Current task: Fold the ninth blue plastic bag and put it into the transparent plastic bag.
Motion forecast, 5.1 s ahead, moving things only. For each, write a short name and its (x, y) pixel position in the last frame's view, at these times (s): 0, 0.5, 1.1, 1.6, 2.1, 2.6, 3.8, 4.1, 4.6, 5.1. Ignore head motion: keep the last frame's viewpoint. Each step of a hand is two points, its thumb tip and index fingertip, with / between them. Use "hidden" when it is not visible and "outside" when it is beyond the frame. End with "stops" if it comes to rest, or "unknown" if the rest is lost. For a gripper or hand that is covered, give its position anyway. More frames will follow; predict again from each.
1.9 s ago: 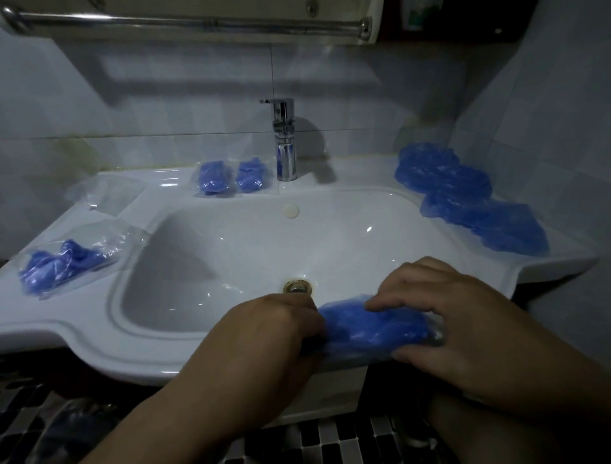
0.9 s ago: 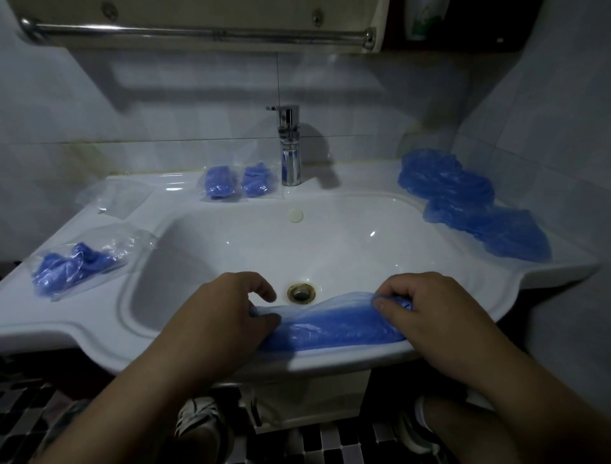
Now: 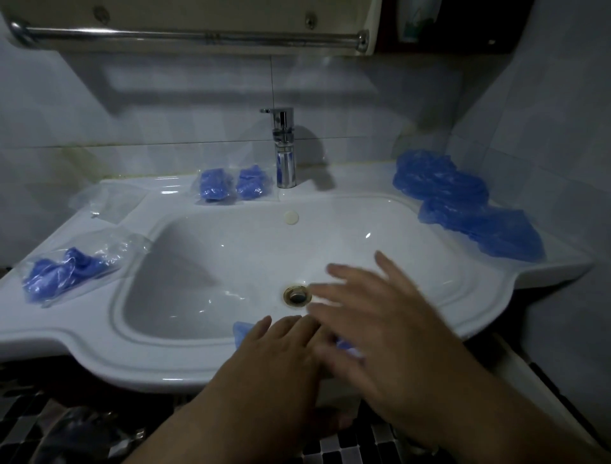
blue plastic bag: (346, 345) (323, 338) (347, 341) (342, 331) (327, 329) (332, 326) (321, 333) (324, 330) (325, 330) (321, 360)
left hand: (354, 412)/(348, 338) (323, 399)/(308, 334) (331, 382)/(331, 352) (310, 321)/(307, 332) (290, 306)/(282, 311) (307, 302)/(320, 281) (331, 424)/(319, 302) (328, 411)/(319, 306) (320, 328)/(309, 335) (316, 356)/(334, 332)
right hand: (311, 338)/(306, 309) (331, 372)/(324, 302) (353, 384)/(327, 301) (369, 326)/(363, 316) (348, 305)/(356, 306) (349, 309)/(357, 311) (342, 379)/(317, 301) (340, 360)/(317, 302) (336, 340)/(318, 332) (355, 338)/(325, 320)

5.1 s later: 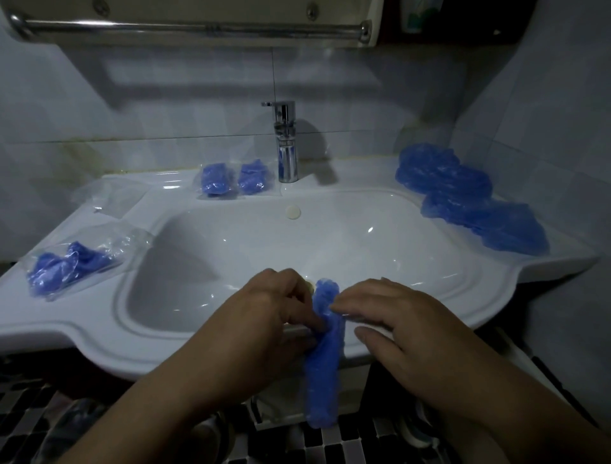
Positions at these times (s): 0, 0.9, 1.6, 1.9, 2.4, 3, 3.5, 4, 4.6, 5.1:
blue plastic bag: (324, 352) (330, 342) (329, 338) (327, 325) (329, 322) (330, 315) (329, 315) (326, 320) (329, 320) (321, 325)
left hand: (318, 348)/(336, 325) (316, 364)/(342, 327) (330, 348)/(339, 336) (317, 374)/(336, 341) (330, 334)/(330, 335) (337, 344)/(335, 327) (337, 346)/(341, 345) (321, 349)/(318, 354) (344, 362)/(337, 344) (316, 324)/(306, 332)
right hand: (357, 331)/(327, 313) (338, 373)/(362, 382) (336, 398)/(337, 365) (338, 358)/(340, 367) (331, 350)/(347, 347) (338, 336)/(343, 349) (326, 355)/(332, 345) (338, 330)/(346, 346) (329, 362)/(336, 347) (325, 330)/(333, 331)

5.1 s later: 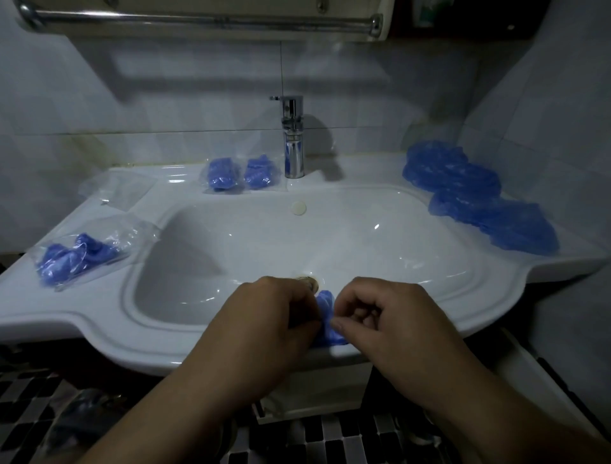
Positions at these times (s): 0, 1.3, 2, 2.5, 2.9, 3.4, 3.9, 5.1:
blue plastic bag: (327, 320) (337, 326) (270, 256) (268, 252) (279, 242) (272, 275) (257, 271) (288, 268)
transparent plastic bag with blue contents: (91, 252) (91, 252) (91, 252) (116, 242) (233, 254) (258, 278) (260, 273) (282, 266)
left hand: (322, 319)/(313, 327) (325, 298)/(322, 307) (243, 238)/(239, 242) (153, 256)/(114, 217) (270, 280)/(265, 241) (292, 298)/(296, 277) (287, 273)/(293, 260) (260, 233)/(264, 228)
right hand: (331, 325)/(340, 326) (326, 333)/(322, 321) (271, 255)/(274, 245) (273, 253)/(272, 241) (287, 248)/(275, 232) (282, 273)/(270, 271) (309, 261)/(278, 245) (301, 247)/(306, 248)

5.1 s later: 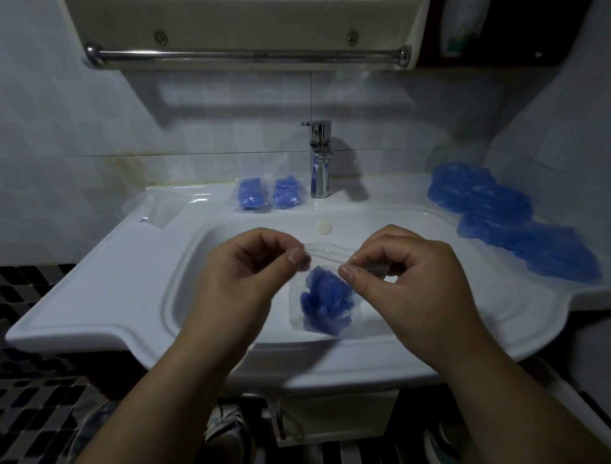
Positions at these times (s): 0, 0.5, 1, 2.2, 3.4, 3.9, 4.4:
blue plastic bag: (328, 292) (329, 292) (325, 299) (324, 295) (286, 264) (210, 216) (215, 189)
transparent plastic bag with blue contents: (327, 291) (328, 291) (322, 300) (320, 296) (289, 276) (211, 222) (215, 191)
left hand: (303, 257)/(306, 252) (302, 259)/(302, 255) (308, 266)/(312, 266) (301, 262)/(300, 260) (255, 235)/(257, 232) (220, 237)/(215, 237) (214, 201)/(208, 199)
right hand: (340, 271)/(346, 272) (342, 269)/(348, 271) (336, 279)/(350, 253) (355, 272)/(356, 276) (310, 290)/(305, 290) (303, 269)/(303, 260) (336, 263)/(331, 251)

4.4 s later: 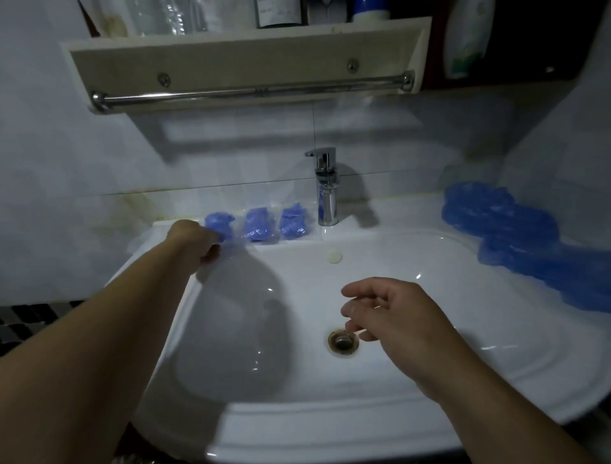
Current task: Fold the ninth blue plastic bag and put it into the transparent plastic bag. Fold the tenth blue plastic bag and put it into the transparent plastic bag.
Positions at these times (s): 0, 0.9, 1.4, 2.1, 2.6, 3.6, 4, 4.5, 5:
blue plastic bag: (556, 268) (556, 268) (543, 267) (415, 329) (399, 328) (380, 307) (410, 262) (421, 256) (413, 364)
left hand: (219, 237)/(213, 235) (382, 244)/(381, 208) (413, 260)/(409, 226) (343, 336)/(356, 274) (366, 303)/(369, 309) (344, 281)/(350, 301) (378, 302)/(355, 282) (339, 316)/(353, 323) (358, 385)/(375, 363)
right hand: (347, 307)/(341, 294) (485, 285)/(483, 265) (533, 300)/(545, 307) (451, 306)/(439, 301) (427, 294)/(430, 320) (421, 312)/(435, 314) (453, 296)/(459, 296) (491, 273)/(486, 275) (484, 386)/(462, 364)

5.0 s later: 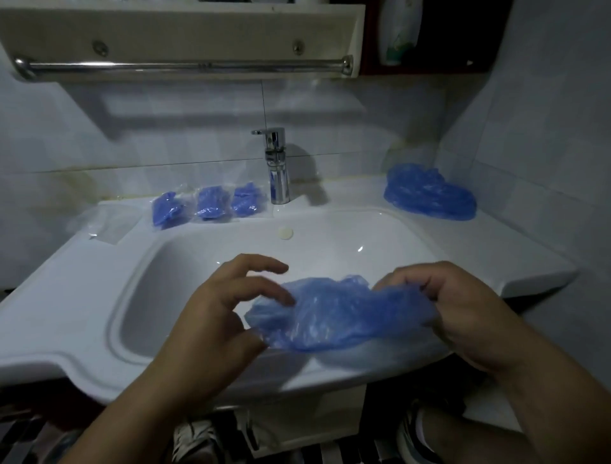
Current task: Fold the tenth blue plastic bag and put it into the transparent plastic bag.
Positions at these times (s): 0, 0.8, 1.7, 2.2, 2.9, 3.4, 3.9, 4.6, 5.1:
blue plastic bag: (339, 313) (314, 334) (348, 336) (359, 309) (320, 359) (354, 354) (329, 342) (313, 342) (333, 342)
left hand: (285, 328)/(297, 306) (265, 313)/(256, 321) (334, 346)/(333, 299) (303, 386)/(313, 387) (329, 412)/(334, 319) (316, 373)/(312, 357) (283, 336)/(281, 335) (260, 322)/(242, 301) (348, 404)/(336, 308)
right hand: (379, 314)/(371, 304) (355, 298)/(361, 318) (353, 302)/(352, 280) (272, 342)/(274, 325) (331, 336)/(320, 323) (371, 399)/(345, 341) (366, 324)/(364, 321) (357, 305)/(379, 332) (358, 312)/(372, 325)

